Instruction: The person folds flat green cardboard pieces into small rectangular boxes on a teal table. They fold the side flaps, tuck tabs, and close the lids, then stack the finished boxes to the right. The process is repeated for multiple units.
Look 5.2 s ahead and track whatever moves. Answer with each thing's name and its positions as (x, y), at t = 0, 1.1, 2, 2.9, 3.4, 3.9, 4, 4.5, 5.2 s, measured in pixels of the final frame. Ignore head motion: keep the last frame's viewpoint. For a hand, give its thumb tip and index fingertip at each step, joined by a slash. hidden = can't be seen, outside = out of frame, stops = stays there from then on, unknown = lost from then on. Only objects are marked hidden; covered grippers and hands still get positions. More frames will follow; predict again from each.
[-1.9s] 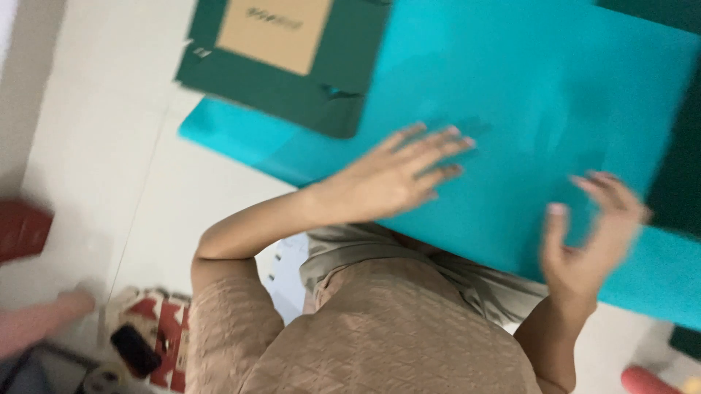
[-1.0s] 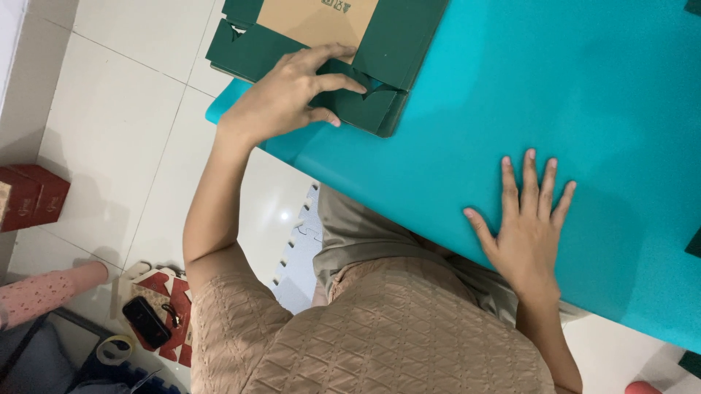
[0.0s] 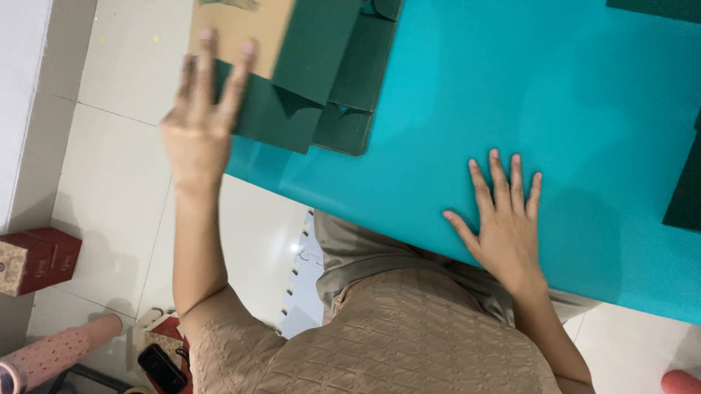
green and brown cardboard box blank: (263, 27) (513, 124) (513, 139) (502, 136) (499, 147) (504, 147) (502, 151) (515, 147) (519, 99)
left hand: (196, 86)/(244, 44) (460, 271)/(475, 248) (426, 218)/(450, 202) (439, 177)/(445, 148) (461, 252)/(467, 200) (449, 234)/(464, 193) (449, 250)/(461, 196) (450, 220)/(446, 204) (486, 74)/(491, 64)
right hand: (445, 214)/(472, 160) (580, 208)/(615, 168) (513, 251)/(503, 218) (523, 198)/(541, 171) (463, 260)/(475, 208) (474, 251)/(480, 203) (470, 254)/(482, 204) (538, 245)/(516, 218) (558, 100)/(564, 80)

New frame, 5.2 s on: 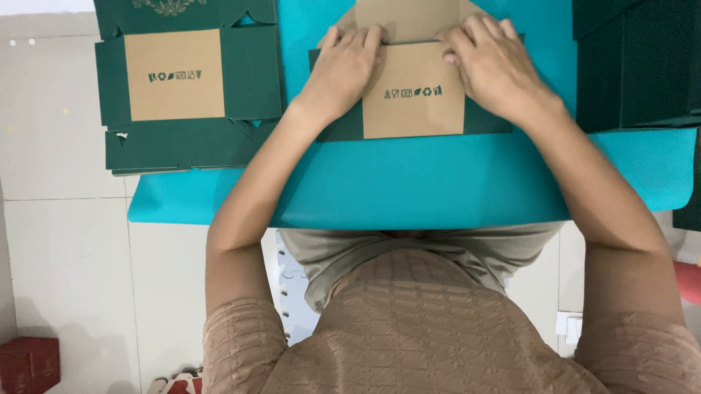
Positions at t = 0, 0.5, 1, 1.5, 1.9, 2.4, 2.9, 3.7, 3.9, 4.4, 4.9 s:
green and brown cardboard box blank: (414, 66) (413, 67) (412, 77) (418, 76) (406, 92) (406, 98) (396, 101) (395, 102) (396, 101) (412, 105) (398, 103)
left hand: (377, 52)/(378, 41) (368, 54)/(374, 47) (409, 109)/(392, 62) (406, 108)/(395, 62) (409, 87)/(403, 42) (427, 103)/(413, 44) (427, 104)/(412, 48) (418, 106)/(427, 73) (429, 117)/(432, 115) (354, 96)/(361, 114) (276, 143)/(303, 125)
right hand: (448, 56)/(447, 36) (446, 58)/(439, 42) (414, 111)/(415, 58) (438, 91)/(430, 51) (427, 145)/(435, 106) (478, 77)/(476, 37) (404, 130)/(430, 51) (429, 189)/(446, 115) (450, 151)/(458, 111) (503, 111)/(495, 88) (523, 124)/(515, 95)

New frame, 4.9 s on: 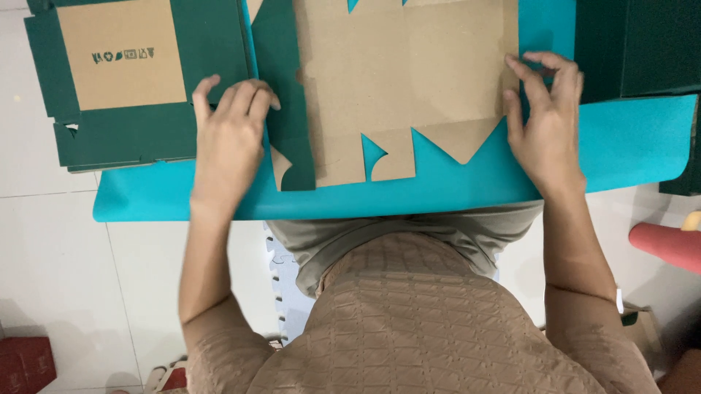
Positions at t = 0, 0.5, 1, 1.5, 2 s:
left hand: (248, 128)/(277, 107) (421, 164)/(421, 134) (431, 159)/(426, 118) (463, 159)/(436, 118) (487, 155)/(482, 103)
right hand: (519, 95)/(510, 62) (488, 130)/(487, 104) (476, 114)/(491, 105) (510, 130)/(489, 114) (519, 121)/(496, 101)

